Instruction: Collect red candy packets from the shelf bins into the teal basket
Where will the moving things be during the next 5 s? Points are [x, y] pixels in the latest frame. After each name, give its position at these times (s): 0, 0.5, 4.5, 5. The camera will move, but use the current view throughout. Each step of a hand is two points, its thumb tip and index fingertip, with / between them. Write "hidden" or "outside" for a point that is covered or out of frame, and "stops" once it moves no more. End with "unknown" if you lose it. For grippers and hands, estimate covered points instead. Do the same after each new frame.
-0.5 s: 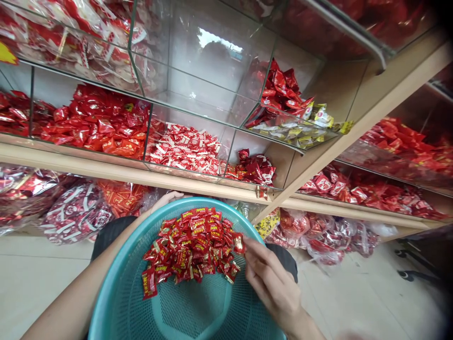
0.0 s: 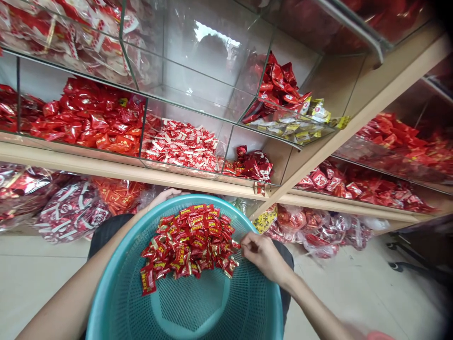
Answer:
small bunch of red candy packets: [232, 168] [232, 168] [228, 165] [244, 149]
right hand: [246, 250]/[247, 255] [237, 250]/[235, 250] [226, 172]/[221, 165] [237, 159]/[234, 149]

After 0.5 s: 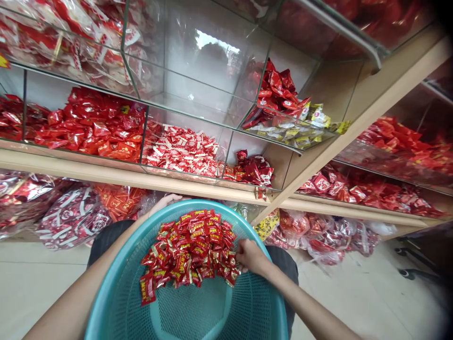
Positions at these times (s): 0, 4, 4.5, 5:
small bunch of red candy packets: [233, 174] [228, 169] [243, 154] [232, 249]
right hand: [239, 257]/[237, 257] [227, 177]/[222, 170] [237, 164]/[234, 154] [237, 253]/[226, 246]

